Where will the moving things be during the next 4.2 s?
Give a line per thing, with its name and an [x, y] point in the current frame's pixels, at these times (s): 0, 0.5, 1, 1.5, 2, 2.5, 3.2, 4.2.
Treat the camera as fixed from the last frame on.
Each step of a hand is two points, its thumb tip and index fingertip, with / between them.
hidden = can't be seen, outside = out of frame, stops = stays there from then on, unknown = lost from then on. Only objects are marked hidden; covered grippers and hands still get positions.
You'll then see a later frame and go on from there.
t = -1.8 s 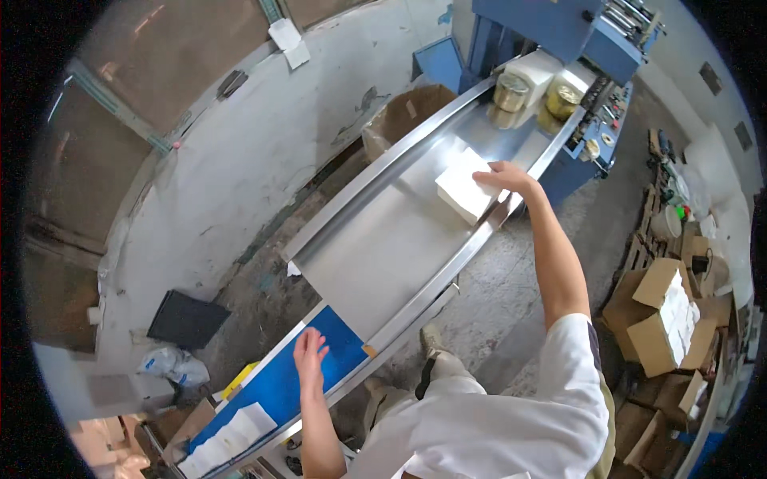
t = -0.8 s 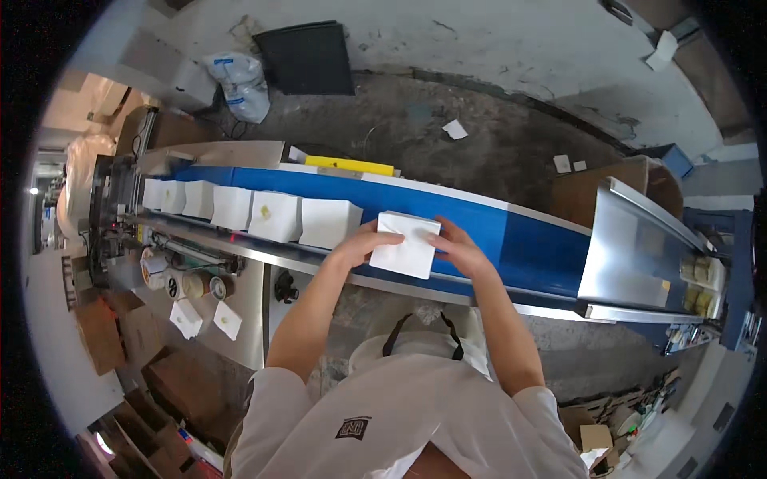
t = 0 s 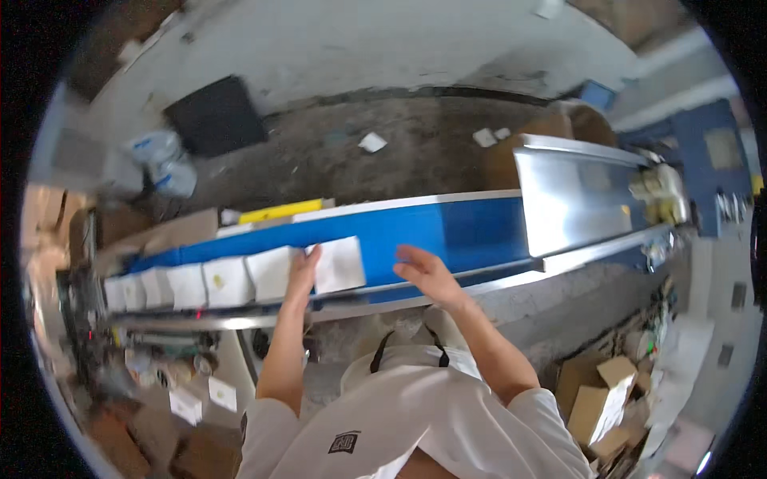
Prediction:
white napkin stack with gold logo: hidden hidden hidden hidden hidden hidden [661, 176] [608, 176]
round clear jar weight: [648, 186] [648, 186] [648, 186] [648, 186] [648, 186] [645, 184] hidden [655, 209]
left hand: [309, 251]/[306, 248] [476, 279]/[470, 265] [594, 325]/[593, 318] [632, 303]/[629, 302] [643, 241]/[639, 238] [644, 229]/[641, 225] [672, 173]/[653, 157] [613, 176]/[603, 164]
right hand: [392, 270]/[393, 251] [529, 354]/[520, 320] [585, 359]/[584, 342] [626, 324]/[621, 319] [657, 210]/[661, 195] [646, 181]/[649, 157] [652, 221]/[656, 200] [665, 192]/[665, 182]

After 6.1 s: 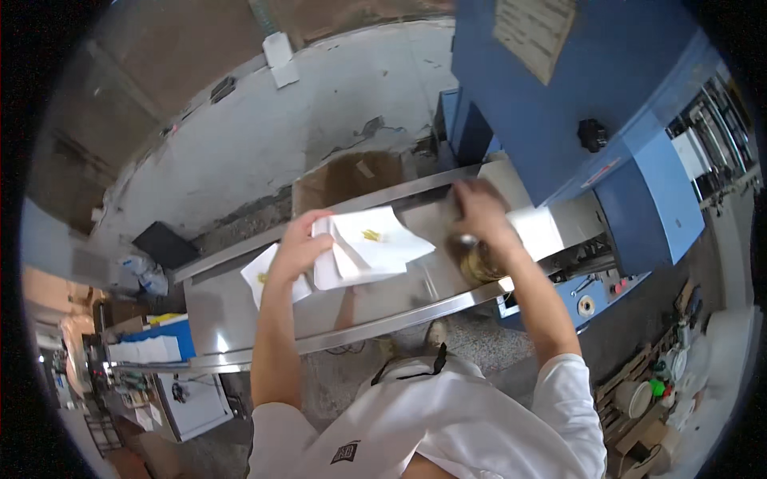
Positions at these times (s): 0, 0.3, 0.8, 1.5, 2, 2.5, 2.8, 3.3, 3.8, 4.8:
white napkin stack with gold logo: [366, 247] [369, 278] [370, 274] [406, 343] [381, 438] [281, 460] [228, 454] [172, 348] [190, 349] [175, 348]
left hand: [334, 238]/[337, 217] [363, 269]/[346, 244] [371, 266]/[374, 262] [372, 323]/[409, 316] [368, 442]/[374, 419] [278, 459]/[279, 439] [229, 456]/[230, 439] [218, 454]/[224, 452] [173, 409]/[177, 408] [180, 336]/[182, 331]
right hand: [460, 225]/[461, 187] [427, 239]/[430, 217] [390, 245]/[399, 239] [457, 314]/[440, 300] [409, 429]/[418, 401] [287, 461]/[295, 440] [230, 450]/[235, 435] [169, 344]/[175, 334] [191, 342]/[202, 334] [174, 359]/[183, 348]

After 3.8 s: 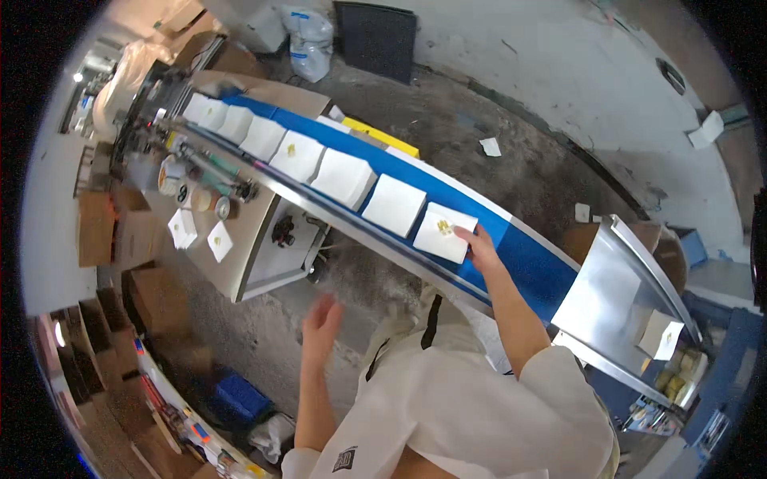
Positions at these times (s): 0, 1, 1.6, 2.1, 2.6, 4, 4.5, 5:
white napkin stack with gold logo: [659, 335] [659, 335] [653, 322] [600, 279] [517, 249] [496, 265] [494, 266] [502, 265]
white napkin stack with gold logo: [445, 232] [461, 235] [461, 235] [461, 235] [461, 235] [448, 236] stops
left hand: [340, 308]/[336, 299] [460, 212]/[439, 191] [533, 254]/[521, 232] [581, 265]/[574, 259] [525, 236]/[523, 238] [498, 224]/[475, 226] [492, 260]/[499, 247] [509, 236]/[506, 224]
right hand: [460, 228]/[466, 222] [543, 314]/[552, 297] [677, 339]/[672, 337] [624, 296]/[618, 293] [552, 253]/[542, 244] [516, 262]/[517, 263] [502, 265]/[508, 261] [511, 300]/[532, 286]

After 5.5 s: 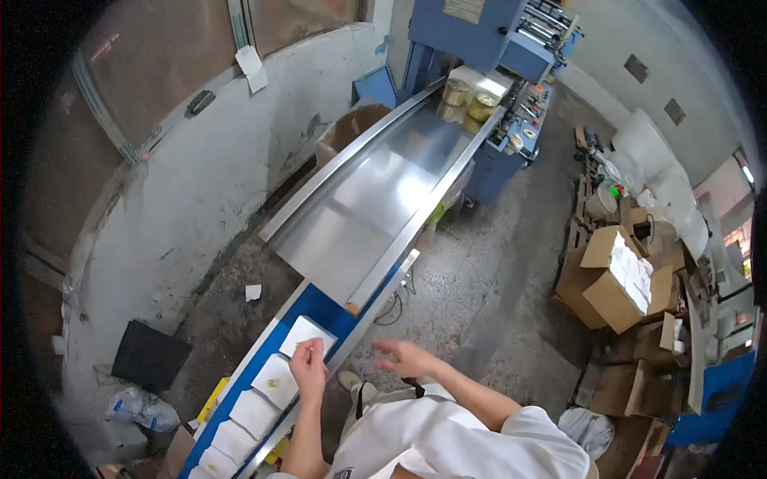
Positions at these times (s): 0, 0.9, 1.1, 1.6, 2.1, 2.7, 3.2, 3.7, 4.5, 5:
left hand: [322, 343]/[324, 343] [423, 439]/[416, 432] [426, 471]/[419, 466] outside outside outside outside outside outside outside
right hand: [381, 366]/[377, 344] [415, 409]/[405, 399] [416, 450]/[405, 441] outside outside outside/[375, 472] outside outside outside outside

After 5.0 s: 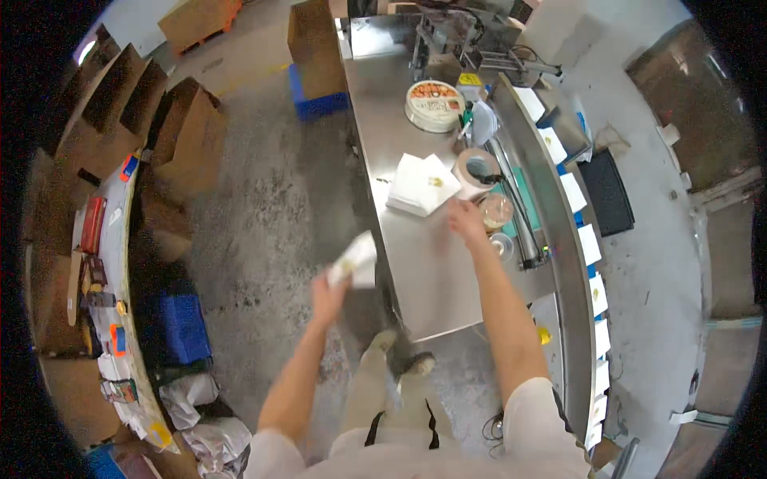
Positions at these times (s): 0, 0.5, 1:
white napkin with gold logo: [355, 261] [412, 211] [447, 268]
white napkin with gold logo: [431, 183] [440, 199] [466, 222]
short napkin stack with gold logo: [411, 189] [424, 198] [447, 226]
left hand: [344, 280]/[341, 276] [405, 219]/[402, 210] [441, 284]/[436, 276]
right hand: [445, 201]/[449, 203] [432, 221]/[439, 210] [475, 280]/[500, 258]

